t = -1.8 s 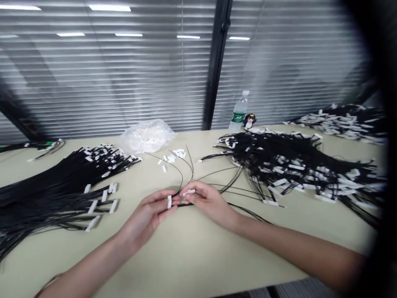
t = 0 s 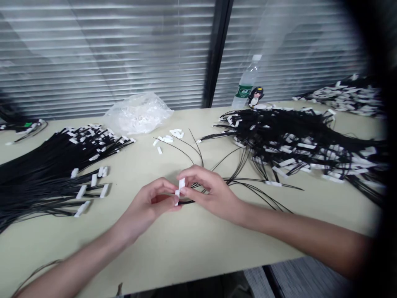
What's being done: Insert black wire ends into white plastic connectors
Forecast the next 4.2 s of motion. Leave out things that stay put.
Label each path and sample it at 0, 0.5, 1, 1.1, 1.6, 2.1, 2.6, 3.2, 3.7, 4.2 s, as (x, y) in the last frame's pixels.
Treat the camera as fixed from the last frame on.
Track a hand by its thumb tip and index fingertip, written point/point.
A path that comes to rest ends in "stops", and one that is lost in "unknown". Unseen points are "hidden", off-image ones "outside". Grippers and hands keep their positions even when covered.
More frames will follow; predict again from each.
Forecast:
small white plastic connector: (182, 185) (180, 188) (175, 184) (173, 183) (170, 181) (171, 184) (171, 182) (165, 176) (168, 179) (170, 187)
left hand: (180, 197)/(180, 195) (181, 199)/(180, 182) (177, 191)/(177, 175) (175, 189)/(175, 176) (174, 189)/(172, 174) (176, 192)/(173, 178) (175, 190)/(173, 176) (168, 186)/(166, 169) (170, 189)/(170, 172) (167, 196)/(172, 184)
right hand: (184, 191)/(179, 181) (181, 194)/(179, 187) (188, 181)/(177, 178) (190, 181)/(179, 177) (191, 183)/(184, 183) (192, 187)/(189, 188) (192, 186)/(189, 188) (194, 181)/(188, 179) (194, 182)/(188, 181) (192, 185)/(186, 187)

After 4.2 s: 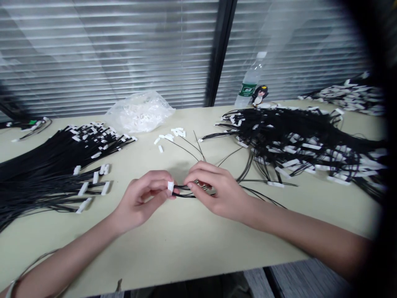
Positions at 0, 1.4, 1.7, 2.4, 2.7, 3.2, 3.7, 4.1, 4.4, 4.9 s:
black wire harness with white plug: (191, 195) (209, 187) (210, 190) (204, 198) (203, 210) (203, 214) (204, 215) (202, 216) (202, 213) (211, 195)
small white plastic connector: (171, 186) (167, 177) (170, 183) (168, 180) (174, 188) (176, 191) (177, 191) (180, 194) (178, 192) (171, 191)
left hand: (167, 194)/(172, 183) (170, 185)/(170, 170) (172, 190)/(172, 178) (170, 190)/(169, 173) (175, 199)/(174, 183) (176, 202)/(176, 186) (176, 202)/(176, 187) (178, 205)/(181, 192) (177, 202)/(180, 188) (171, 200)/(172, 185)
right hand: (193, 184)/(186, 186) (227, 128)/(224, 134) (243, 121)/(238, 116) (202, 166)/(199, 165) (194, 187)/(191, 187) (195, 188)/(193, 188) (197, 192)/(194, 188) (196, 197)/(195, 193) (196, 189)/(195, 185) (216, 142)/(213, 155)

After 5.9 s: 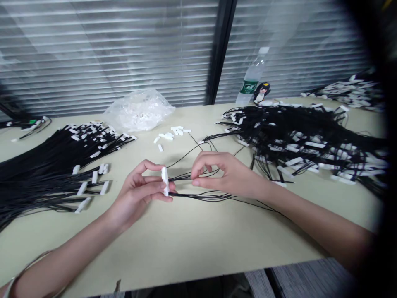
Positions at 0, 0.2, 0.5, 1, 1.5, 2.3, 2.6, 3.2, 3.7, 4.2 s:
black wire harness with white plug: (203, 194) (203, 196) (202, 197) (194, 196) (193, 196) (204, 181) (207, 181) (197, 189) stops
small white plastic connector: (164, 175) (167, 177) (169, 179) (171, 183) (172, 183) (166, 177) (166, 177) (170, 182) stops
left hand: (167, 184)/(165, 171) (169, 187)/(167, 174) (172, 189)/(169, 177) (174, 191)/(171, 180) (174, 191)/(171, 181) (169, 186)/(167, 170) (169, 187)/(168, 171) (173, 190)/(171, 175) stops
right hand: (195, 181)/(196, 176) (194, 183)/(191, 181) (197, 184)/(194, 186) (196, 185)/(194, 187) (197, 186)/(196, 188) (227, 144)/(219, 131) (251, 109)/(246, 110) (201, 176)/(198, 179) (208, 173)/(205, 176) (208, 172)/(204, 175)

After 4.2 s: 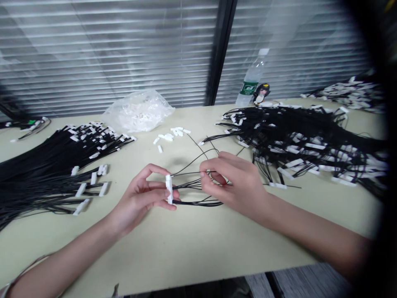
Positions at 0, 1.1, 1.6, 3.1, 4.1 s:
black wire harness with white plug: (197, 189) (196, 190) (196, 199) (207, 188) (194, 192)
left hand: (171, 192)/(170, 177) (171, 191)/(170, 178) (175, 196)/(176, 184) (172, 193)/(171, 177) (169, 184)/(167, 170)
right hand: (207, 174)/(204, 178) (204, 178)/(204, 182) (195, 185)/(193, 185) (213, 144)/(204, 141) (191, 191)/(185, 194)

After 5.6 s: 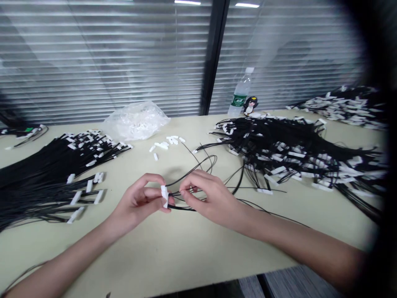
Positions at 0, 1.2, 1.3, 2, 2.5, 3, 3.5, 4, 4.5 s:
black wire harness with white plug: (187, 204) (202, 193) (201, 193) (203, 190) (195, 198) (190, 204) stops
small white plastic connector: (164, 192) (159, 183) (159, 183) (160, 186) (162, 185) (163, 190) stops
left hand: (167, 198)/(165, 186) (162, 190)/(161, 176) (162, 189)/(161, 176) (163, 192)/(163, 179) (166, 195)/(164, 180) (166, 200)/(163, 184) stops
right hand: (186, 193)/(182, 196) (204, 188)/(190, 180) (206, 186)/(190, 181) (240, 123)/(234, 120) (194, 180)/(193, 182) (192, 187)/(190, 191) (192, 187)/(191, 190) (193, 188)/(192, 192) (193, 188)/(194, 193)

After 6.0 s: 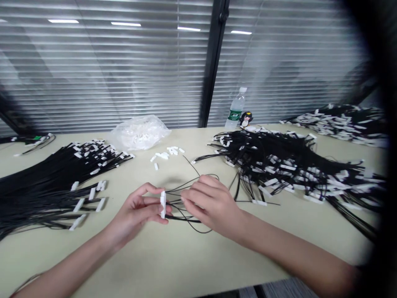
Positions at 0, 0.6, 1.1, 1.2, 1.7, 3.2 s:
black wire harness with white plug: (185, 211) (183, 218) (198, 203) (198, 203) (197, 202) (196, 195)
small white plastic connector: (163, 199) (168, 204) (162, 200) (163, 201) (161, 198) (159, 192)
left hand: (166, 207)/(165, 196) (169, 213)/(172, 201) (163, 208)/(164, 193) (164, 209)/(164, 195) (163, 205)/(164, 191) (161, 199)/(160, 185)
right hand: (187, 200)/(186, 202) (181, 209)/(183, 213) (203, 163)/(206, 163) (203, 165)/(202, 168) (205, 162)/(203, 159) (244, 132)/(242, 129)

